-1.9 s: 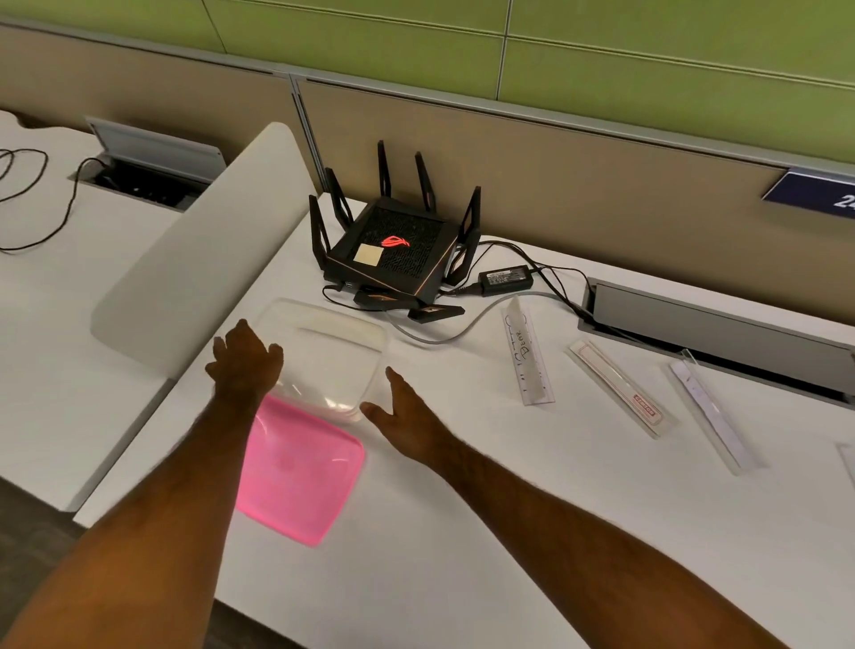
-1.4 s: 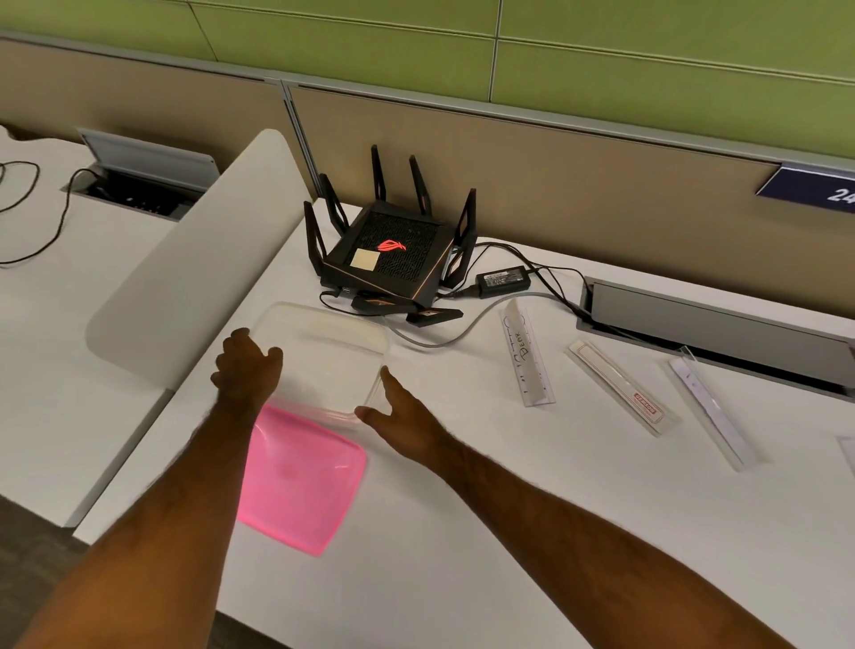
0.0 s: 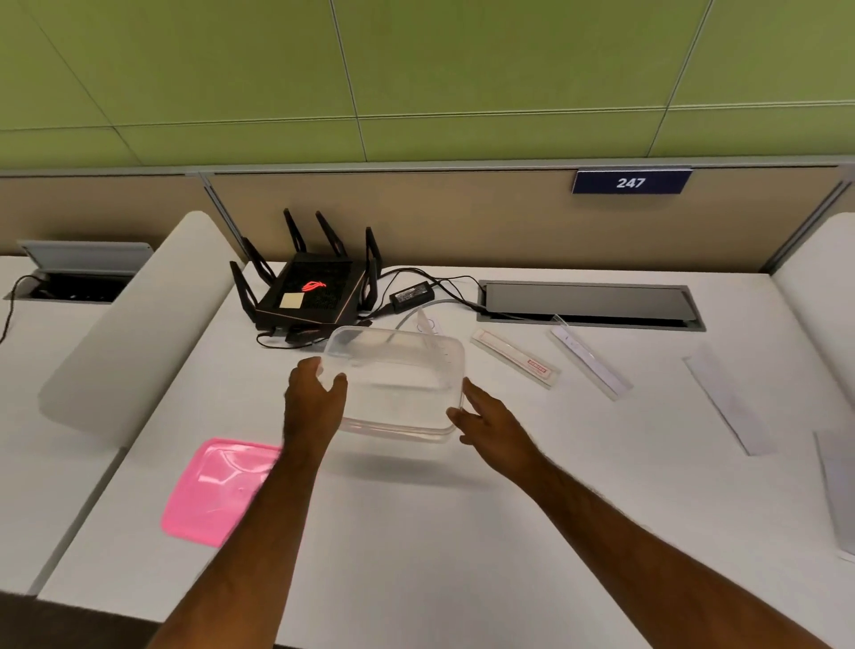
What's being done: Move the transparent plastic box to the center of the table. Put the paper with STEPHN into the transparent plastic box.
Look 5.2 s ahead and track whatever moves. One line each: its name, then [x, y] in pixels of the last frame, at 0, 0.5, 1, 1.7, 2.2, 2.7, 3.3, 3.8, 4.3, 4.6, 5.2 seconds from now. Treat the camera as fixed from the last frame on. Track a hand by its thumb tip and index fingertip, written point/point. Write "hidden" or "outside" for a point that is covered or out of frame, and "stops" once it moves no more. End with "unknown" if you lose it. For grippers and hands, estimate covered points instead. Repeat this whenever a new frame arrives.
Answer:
transparent plastic box: [394, 381] [484, 398] [546, 450] [548, 497] [532, 480] [540, 505] stops
STEPHN paper nameplate: [427, 325] [427, 325] [427, 325] [427, 325] [427, 325] [427, 325] [427, 325] [427, 325] [441, 346] [442, 345] [441, 339]
left hand: [342, 376]/[322, 363] [427, 383]/[410, 376] [477, 432]/[471, 431] [468, 485]/[471, 484] [459, 465]/[453, 462] [453, 432]/[447, 436] [438, 356]/[425, 351] [430, 321]/[411, 307] [433, 313]/[417, 302] [432, 317]/[420, 309] [415, 322]/[406, 313]
right hand: [450, 408]/[462, 376] [552, 427]/[558, 397] [632, 470]/[630, 451] [635, 517]/[632, 500] [618, 485]/[614, 481] [630, 447]/[631, 448] [528, 377]/[524, 379] [471, 374]/[473, 373] [456, 364]/[454, 370] [455, 366]/[449, 368] [465, 364]/[463, 362]

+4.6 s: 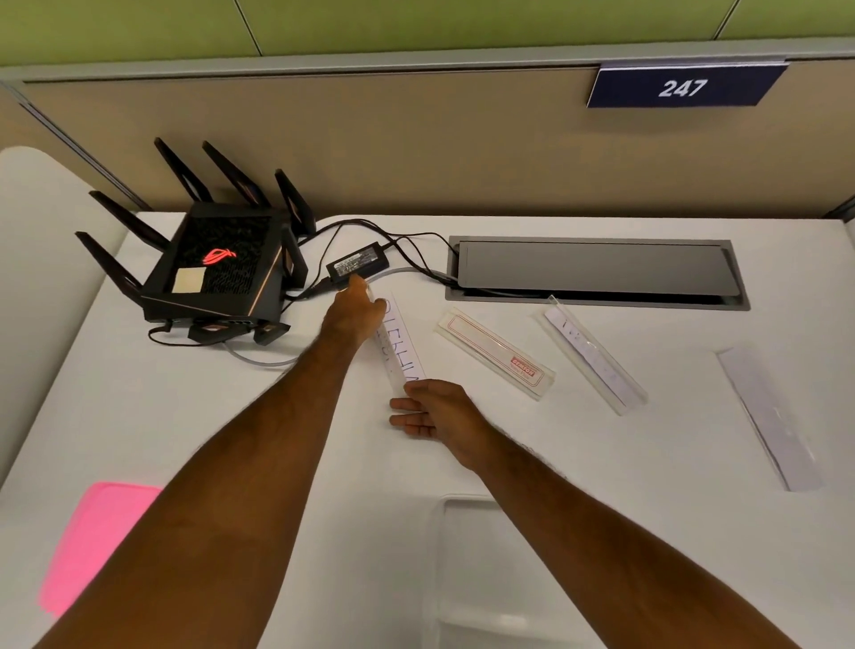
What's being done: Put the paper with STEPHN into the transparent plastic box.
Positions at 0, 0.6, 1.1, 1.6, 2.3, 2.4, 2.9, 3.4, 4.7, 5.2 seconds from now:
STEPHN paper nameplate: [397, 344] [394, 340] [421, 353] [440, 378] [497, 466] [505, 478] [526, 513] [528, 522] [523, 548] [526, 544]
left hand: [383, 302]/[367, 289] [356, 316]/[345, 301] [367, 339]/[341, 321] [391, 386]/[365, 360] [420, 495]/[401, 453] [427, 515]/[405, 461] [452, 565]/[437, 491] [460, 581]/[442, 504] [481, 580]/[461, 545] [451, 565]/[449, 556]
right hand: [411, 386]/[406, 381] [424, 388]/[422, 378] [474, 379]/[494, 361] [539, 422]/[537, 386] [616, 538]/[608, 471] [626, 555]/[614, 484] [637, 589]/[641, 513] [641, 596]/[643, 528] [607, 585]/[609, 555] [622, 581]/[624, 585]

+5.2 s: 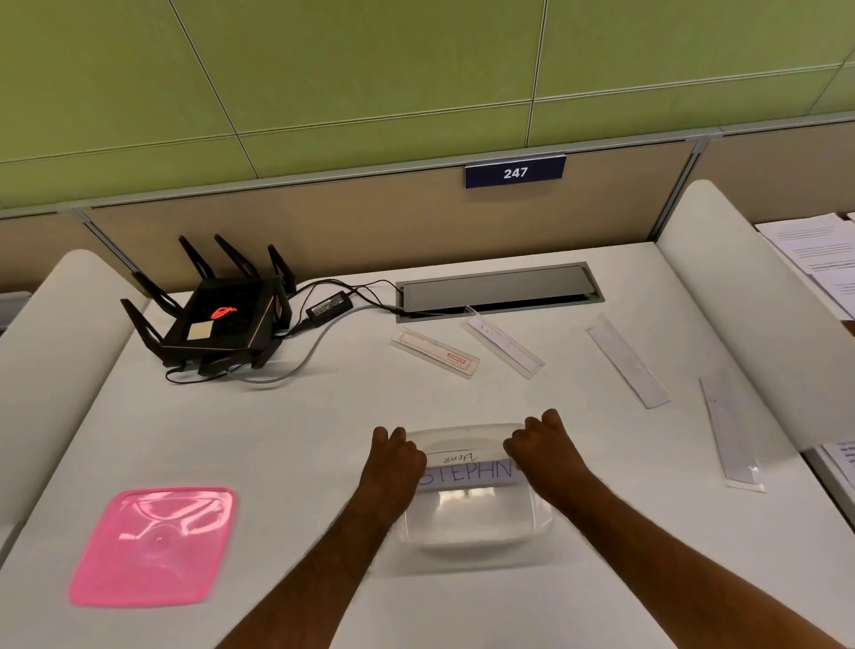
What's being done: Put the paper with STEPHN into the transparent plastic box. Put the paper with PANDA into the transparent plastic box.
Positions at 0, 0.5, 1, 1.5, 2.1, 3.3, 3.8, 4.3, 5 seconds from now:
PANDA paper nameplate: [436, 352] [436, 352] [436, 352] [436, 352] [434, 345] [428, 352] [430, 363] [435, 393] [444, 421]
left hand: [411, 483]/[408, 476] [394, 504]/[401, 487] [431, 452]/[419, 448] [403, 368]/[390, 353] [403, 350]/[378, 329] [396, 368]/[386, 327] [390, 376]/[379, 337] [396, 401]/[381, 358] [399, 444]/[386, 396]
right hand: [531, 471]/[530, 468] [541, 481]/[536, 473] [497, 427]/[507, 431] [491, 383]/[498, 379] [468, 376]/[475, 369] [484, 364]/[474, 373] [492, 373]/[486, 388] [501, 391]/[509, 403] [517, 403]/[507, 396]

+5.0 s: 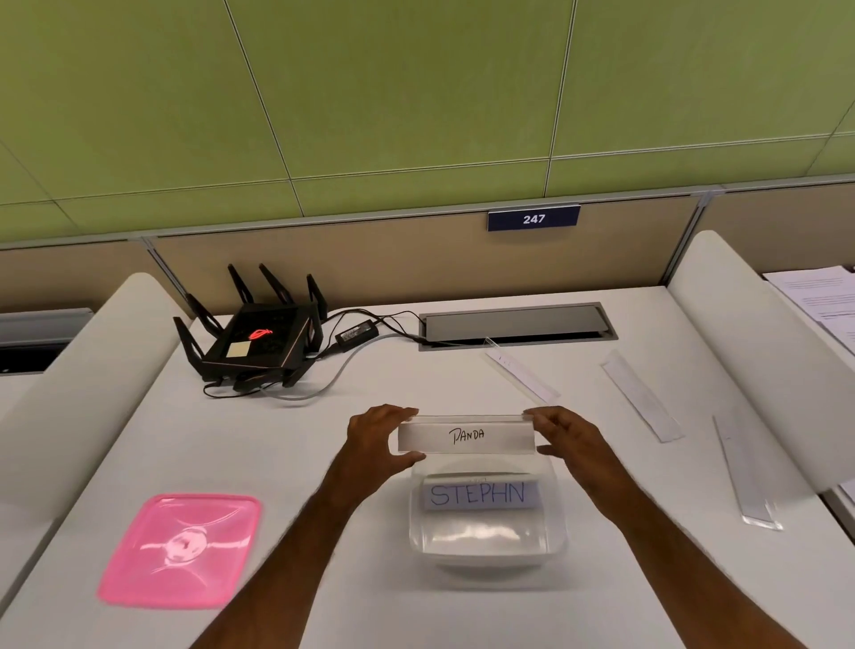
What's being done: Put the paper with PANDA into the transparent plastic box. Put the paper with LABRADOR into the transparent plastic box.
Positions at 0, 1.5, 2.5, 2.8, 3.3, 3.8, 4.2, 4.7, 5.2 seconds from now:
PANDA paper nameplate: [466, 435] [486, 493] [485, 533] stops
left hand: [423, 456]/[413, 410] [446, 520]/[431, 477] [433, 513]/[426, 508] [436, 516]/[429, 508] [463, 515]/[437, 503] [464, 423]/[458, 405] [476, 399]/[462, 373] [490, 374]/[474, 349] [498, 360]/[481, 333]
right hand: [534, 420]/[526, 414] [540, 512]/[535, 475] [544, 509]/[536, 509] [550, 510]/[537, 509] [522, 508]/[514, 500] [535, 431]/[539, 422] [547, 416]/[555, 409] [542, 403]/[557, 394] [541, 398]/[543, 396]

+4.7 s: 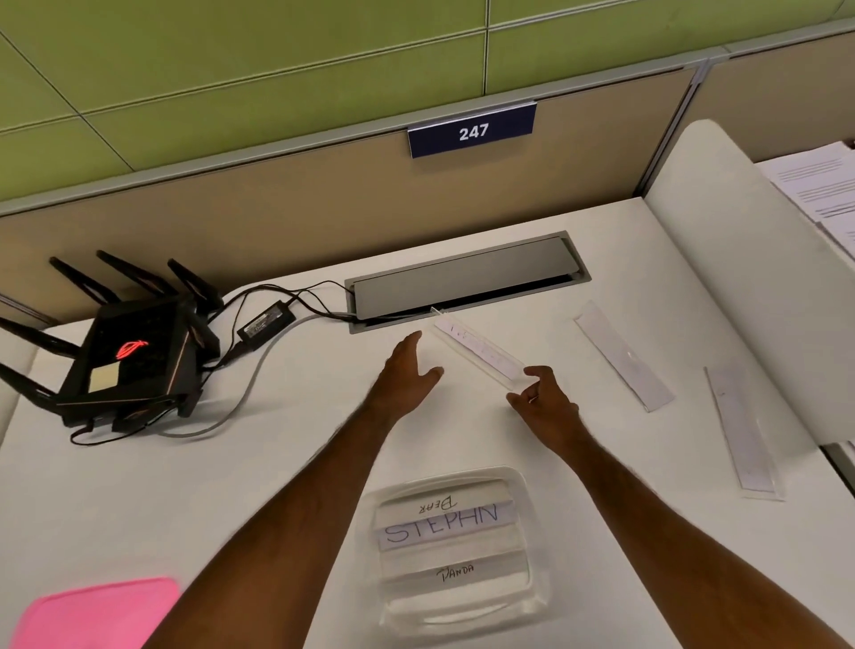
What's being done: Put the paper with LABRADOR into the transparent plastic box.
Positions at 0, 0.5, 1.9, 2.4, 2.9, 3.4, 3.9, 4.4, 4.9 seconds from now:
LABRADOR paper nameplate: [480, 352] [474, 345] [452, 396] [447, 448] [441, 475] [432, 487] [434, 486] [440, 501] [445, 522]
left hand: [440, 368]/[417, 333] [449, 340]/[423, 305] [405, 423]/[391, 365] [392, 460]/[382, 410] [393, 511]/[371, 453] [389, 536]/[363, 472] [391, 536]/[366, 476] [402, 557]/[371, 510] [401, 573]/[377, 527]
right hand: [509, 394]/[526, 375] [507, 384]/[509, 380] [522, 396]/[506, 418] [521, 441]/[516, 456] [530, 450]/[517, 455] [503, 513]/[497, 446] [505, 503]/[495, 450] [506, 514]/[497, 466] [510, 538]/[506, 499]

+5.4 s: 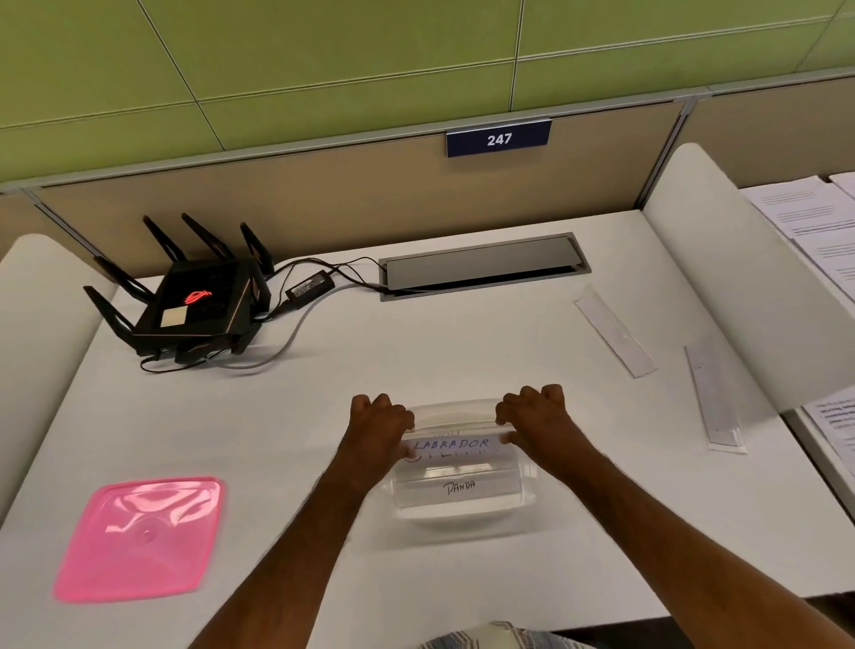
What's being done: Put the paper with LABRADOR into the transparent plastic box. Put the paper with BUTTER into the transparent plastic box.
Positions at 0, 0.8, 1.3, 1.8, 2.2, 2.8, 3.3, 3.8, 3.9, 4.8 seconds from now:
BUTTER paper nameplate: [615, 333] [615, 333] [615, 333] [615, 333] [615, 333] [613, 329] [595, 321] [560, 326] [555, 329] [479, 385]
left hand: [418, 457]/[409, 431] [406, 458]/[402, 452] [448, 419]/[431, 431] [518, 349]/[511, 333] [570, 318]/[560, 290] [590, 312]/[584, 278] [567, 310]/[565, 269] [524, 323]/[523, 277] [518, 329]/[516, 281] [435, 394]/[426, 344]
right hand: [507, 442]/[504, 427] [530, 434]/[520, 442] [526, 386]/[527, 385] [606, 368]/[621, 367] [637, 367]/[666, 362] [641, 359]/[643, 362] [640, 348]/[635, 355] [616, 350]/[609, 360] [613, 354]/[604, 362] [546, 386]/[545, 396]

